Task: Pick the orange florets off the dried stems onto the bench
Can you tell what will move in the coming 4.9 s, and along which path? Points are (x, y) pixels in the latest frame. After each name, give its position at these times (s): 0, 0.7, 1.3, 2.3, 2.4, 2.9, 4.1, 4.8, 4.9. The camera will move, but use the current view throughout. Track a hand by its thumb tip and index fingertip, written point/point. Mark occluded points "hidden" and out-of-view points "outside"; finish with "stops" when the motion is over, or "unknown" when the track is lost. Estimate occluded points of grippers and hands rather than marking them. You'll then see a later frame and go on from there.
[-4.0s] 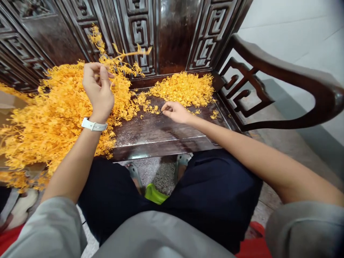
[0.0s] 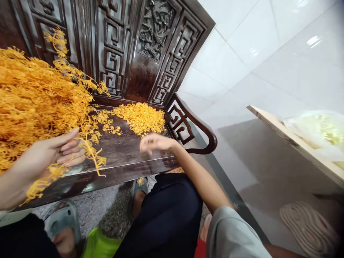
orange branching stem: (86, 145) (96, 146) (103, 148) (105, 156) (105, 156) (109, 148) (92, 155) (124, 158) (124, 158)
left hand: (84, 135)/(64, 148) (89, 139)/(78, 153) (96, 143)/(87, 159) (101, 149)/(90, 164) (103, 149)/(92, 164) (106, 139)/(94, 153) (108, 132)/(95, 151) (125, 156)/(109, 165) (125, 155)/(108, 164)
right hand: (142, 150)/(143, 149) (157, 126)/(150, 128) (124, 219)/(127, 221) unknown

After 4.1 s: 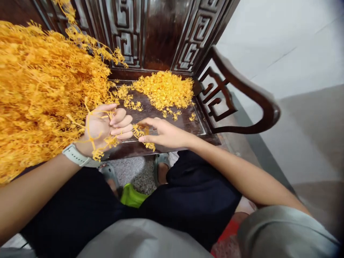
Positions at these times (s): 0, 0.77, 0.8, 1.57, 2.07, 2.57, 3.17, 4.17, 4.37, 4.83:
orange branching stem: (107, 129) (139, 133) (140, 133) (123, 132) (108, 124) (126, 131) (136, 129) (132, 146) (129, 144) (141, 146)
orange floret: hidden (166, 113) (166, 114) (189, 84) (210, 57) hidden hidden hidden hidden hidden
left hand: (119, 105)/(108, 125) (141, 131)/(126, 139) (141, 130)/(125, 138) (129, 125)/(112, 135) (113, 111)/(100, 124) unknown
right hand: (140, 141)/(138, 128) (155, 115)/(160, 121) (156, 112)/(161, 119) (191, 76)/(192, 92) (188, 73)/(179, 86) (154, 103)/(160, 113) (161, 93)/(170, 104) (167, 125)/(173, 126) (167, 120)/(169, 124) (173, 99)/(174, 99)

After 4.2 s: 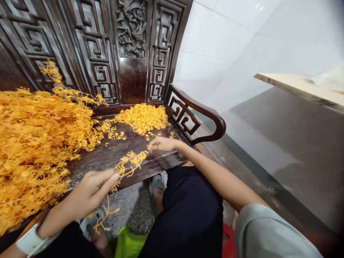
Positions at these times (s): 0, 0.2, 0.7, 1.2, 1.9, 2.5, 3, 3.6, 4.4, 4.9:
orange branching stem: (118, 176) (116, 174) (127, 173) (126, 164) (131, 166) (129, 165) (129, 166) (134, 179) (131, 161) (113, 160)
left hand: (117, 180)/(108, 194) (112, 173)/(103, 186) (126, 170)/(115, 183) (119, 167)/(119, 173) (123, 176)/(127, 183) (120, 179)/(119, 184) (125, 178)/(124, 183) (130, 195)/(126, 199) (123, 171)/(125, 176) (115, 153)/(114, 166)
right hand: (149, 148)/(155, 148) (147, 145)/(150, 147) (148, 127)/(149, 126) (136, 151)/(132, 147) (128, 140)/(138, 147) (152, 166)/(156, 166) (138, 149)/(143, 152) (160, 167)/(163, 166) (141, 148)/(140, 151) (141, 145)/(140, 142)

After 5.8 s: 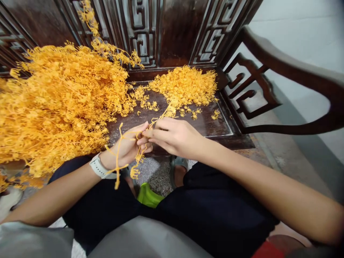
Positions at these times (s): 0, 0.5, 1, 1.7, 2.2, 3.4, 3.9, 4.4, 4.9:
orange branching stem: (137, 136) (104, 104) (124, 119) (137, 118) (138, 109) (122, 119) (130, 107) (141, 110) (155, 122)
left hand: (152, 122)/(145, 135) (115, 96)/(108, 104) (129, 109)/(126, 116) (153, 98)/(151, 109) (150, 100)/(139, 111) (128, 112)/(119, 129) (136, 101)/(127, 118) (145, 110)/(138, 119) (155, 131)/(146, 137)
right hand: (154, 138)/(147, 138) (143, 197)/(141, 205) (194, 42)/(180, 57) (158, 101)/(160, 97) (168, 87)/(165, 94) (214, 80)/(216, 86) (198, 74)/(184, 88) (177, 92)/(177, 94) (164, 114)/(169, 114)

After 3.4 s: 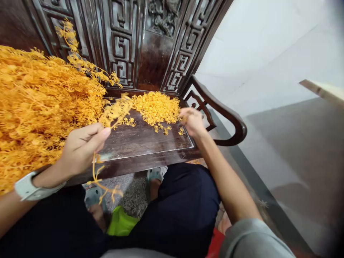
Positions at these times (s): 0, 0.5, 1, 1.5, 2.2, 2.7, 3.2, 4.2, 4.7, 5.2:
orange branching stem: (103, 136) (111, 124) (121, 126) (135, 138) (128, 155) (123, 152) (125, 150) (105, 160) (106, 158) (108, 156)
orange floret: hidden hidden hidden hidden (160, 135) (165, 107) (174, 57) hidden hidden hidden
orange floret: hidden hidden hidden hidden hidden hidden hidden (195, 101) outside hidden
left hand: (110, 129)/(98, 146) (117, 119)/(107, 133) (125, 126)/(118, 135) (135, 146)/(126, 153) (137, 156)/(114, 161) (129, 150)/(104, 158) (137, 145)/(116, 153) (114, 152)/(98, 157) unknown
right hand: (178, 106)/(180, 111) (169, 106)/(159, 113) (153, 114)/(153, 115) (144, 132)/(147, 131) (158, 138)/(162, 140) (170, 151)/(168, 152) (173, 115)/(165, 115) (185, 105)/(189, 110) (193, 91)/(174, 99) (137, 158)/(132, 138)

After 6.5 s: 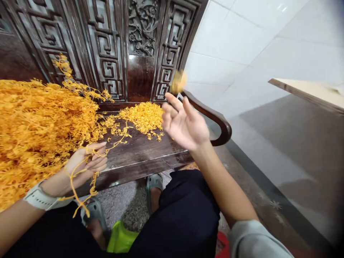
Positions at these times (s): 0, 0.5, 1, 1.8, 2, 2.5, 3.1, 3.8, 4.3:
orange branching stem: (94, 156) (118, 157) (122, 139) (146, 160) (149, 152) (130, 163) (120, 165) (110, 166) (103, 170)
orange floret: hidden hidden hidden hidden hidden hidden (134, 140) (154, 46) hidden
left hand: (108, 145)/(92, 158) (114, 148)/(123, 140) (103, 135)/(111, 116) (139, 144)/(138, 140) (135, 152)/(133, 137) (136, 152)/(129, 143) (132, 153)/(127, 156) (119, 152)/(116, 159) (127, 163)/(125, 172)
right hand: (178, 113)/(167, 123) (154, 132)/(152, 131) (145, 148)/(149, 152) (182, 120)/(171, 129) (178, 124)/(173, 130) (140, 151)/(143, 137) (130, 147)/(135, 137) (147, 121)/(134, 122) (126, 157)/(127, 159)

